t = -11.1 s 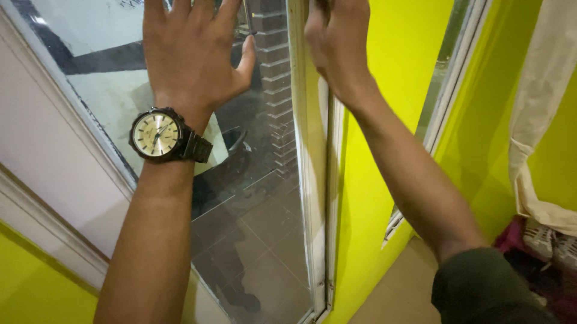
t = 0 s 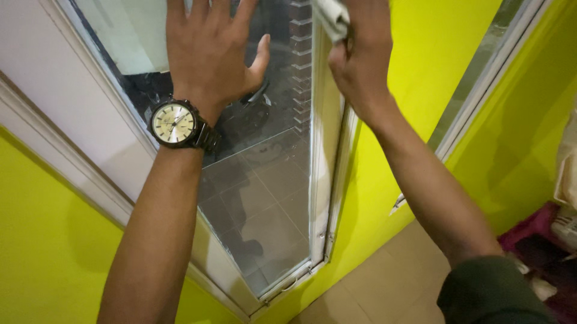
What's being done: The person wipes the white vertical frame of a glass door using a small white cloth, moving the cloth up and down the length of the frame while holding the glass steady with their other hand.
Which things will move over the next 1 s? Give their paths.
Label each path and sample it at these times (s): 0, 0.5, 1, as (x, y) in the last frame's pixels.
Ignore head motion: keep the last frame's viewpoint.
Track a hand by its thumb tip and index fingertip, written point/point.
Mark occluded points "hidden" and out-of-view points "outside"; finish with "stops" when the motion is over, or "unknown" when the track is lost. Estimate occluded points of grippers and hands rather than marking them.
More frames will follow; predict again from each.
small white cloth: (332, 17) (342, 11) (349, 14)
left hand: (251, 40)/outside (254, 37)/outside (251, 44)/(241, 3)
right hand: (350, 36)/(339, 0) (352, 19)/(349, 4) (359, 28)/outside

